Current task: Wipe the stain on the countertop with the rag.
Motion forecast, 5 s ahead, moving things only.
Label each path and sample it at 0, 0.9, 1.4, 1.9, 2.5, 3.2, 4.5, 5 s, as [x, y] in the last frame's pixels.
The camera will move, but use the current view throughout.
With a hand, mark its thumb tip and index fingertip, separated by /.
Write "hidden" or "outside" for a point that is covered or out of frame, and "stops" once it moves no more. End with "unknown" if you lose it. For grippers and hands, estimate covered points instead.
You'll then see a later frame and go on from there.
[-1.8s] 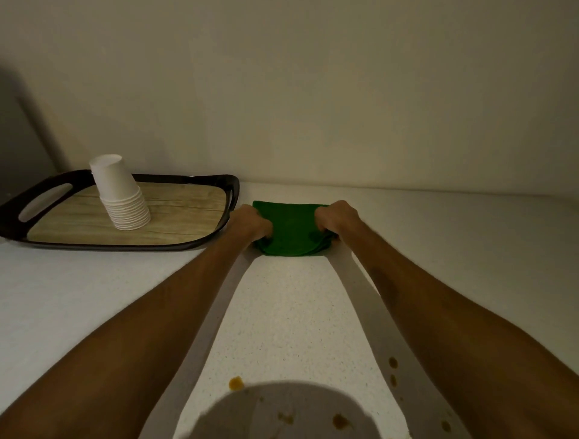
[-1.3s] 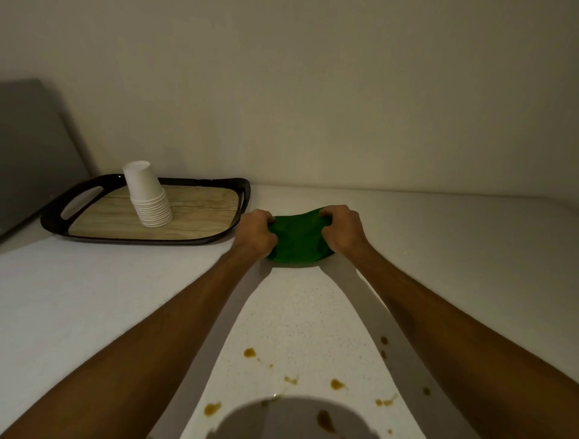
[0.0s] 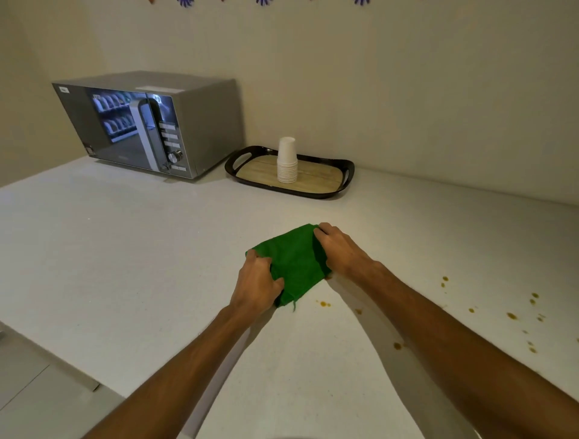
green rag: [293, 261] [306, 253] [289, 280] [327, 240] [370, 245] [368, 265] [411, 269] [387, 328]
left hand: [280, 279]/[272, 272] [242, 254]/[244, 237] [242, 252]/[245, 235] [247, 252]/[246, 233] [246, 252]/[246, 234] [246, 254]/[245, 236] [292, 268]/[286, 245] [295, 269]/[287, 245]
right hand: [328, 255]/[318, 234] [279, 249]/[289, 230] [266, 284]/[269, 253] [296, 230]/[320, 219] [339, 234]/[356, 220] [342, 257]/[353, 236] [375, 247]/[405, 242] [371, 338]/[354, 299]

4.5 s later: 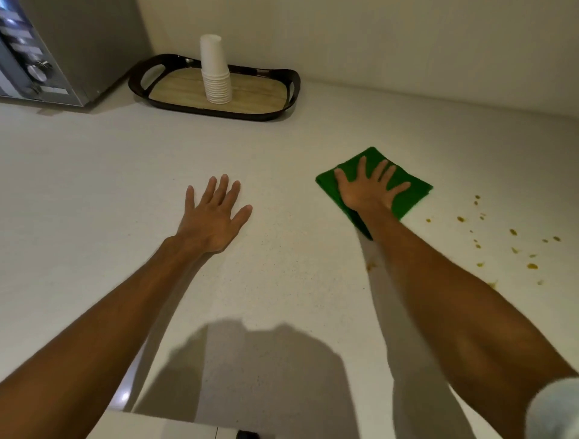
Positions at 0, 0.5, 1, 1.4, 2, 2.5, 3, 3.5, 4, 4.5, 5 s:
green rag: [373, 189] [358, 254] [343, 235] [403, 221] [355, 296] [434, 216] [482, 242] [439, 273] [495, 228] [520, 247] [506, 271]
left hand: [247, 207]/[235, 181] [251, 208]/[236, 181] [252, 209]/[236, 182] [253, 209]/[237, 182] [260, 205]/[239, 178] [325, 224]/[315, 192] [334, 228]/[324, 200] [345, 222]/[329, 207] [392, 224]/[371, 220] [429, 222]/[411, 200] [428, 224]/[414, 196]
right hand: [336, 170]/[365, 161] [344, 266]/[322, 230] [305, 233]/[317, 200] [374, 224]/[369, 193] [332, 330]/[310, 279] [392, 205]/[410, 189] [453, 247]/[442, 212] [415, 295]/[401, 250] [463, 212]/[473, 196] [500, 250]/[489, 216] [474, 270]/[469, 235]

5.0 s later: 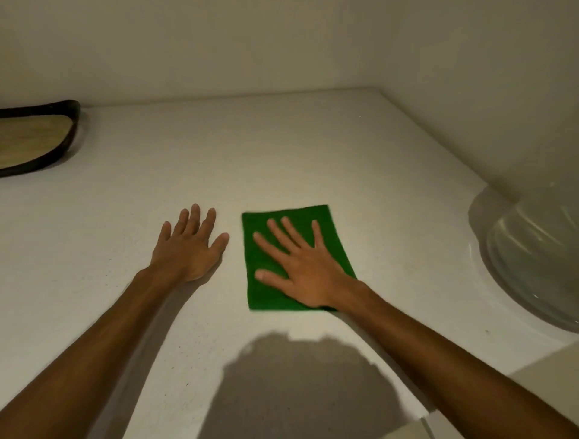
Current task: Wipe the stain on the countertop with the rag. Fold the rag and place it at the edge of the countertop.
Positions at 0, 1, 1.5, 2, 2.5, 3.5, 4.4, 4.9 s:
green rag: [294, 257] [306, 259] [340, 189] [262, 233] [197, 252] [199, 295] [231, 269] [232, 267]
left hand: [224, 234]/[211, 208] [222, 236]/[211, 208] [211, 234]/[198, 206] [116, 260]/[103, 227] [99, 258]/[103, 233] [142, 243]/[143, 221] [183, 260]/[184, 226] [188, 268]/[196, 235]
right hand: [260, 270]/[259, 232] [274, 275]/[270, 236] [296, 174]/[322, 168] [242, 250]/[231, 218] [154, 270]/[169, 231] [179, 329]/[156, 288] [235, 293]/[210, 256] [261, 254]/[286, 254]

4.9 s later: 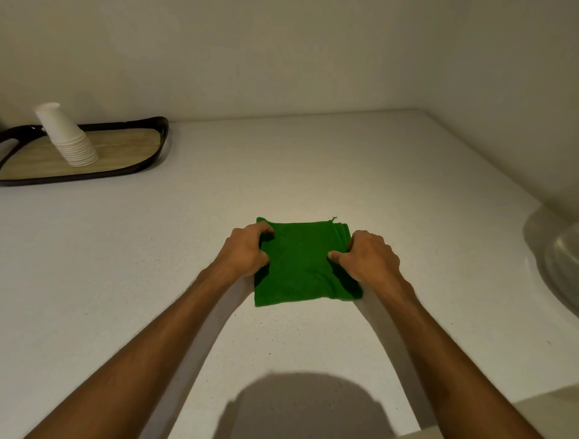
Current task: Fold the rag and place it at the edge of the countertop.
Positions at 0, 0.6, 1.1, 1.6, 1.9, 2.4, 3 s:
green rag: [302, 261] [300, 261] [300, 260] [298, 251] [270, 193] [224, 144] [207, 139]
left hand: [266, 258]/[273, 231] [270, 264]/[268, 240] [273, 265]/[270, 240] [276, 251]/[267, 221] [249, 206]/[243, 171] [199, 157]/[199, 126] [200, 147]/[197, 142]
right hand: [327, 252]/[349, 254] [325, 257]/[349, 235] [330, 262]/[335, 237] [325, 242]/[319, 220] [302, 207]/[294, 175] [247, 162]/[241, 124] [226, 146]/[226, 146]

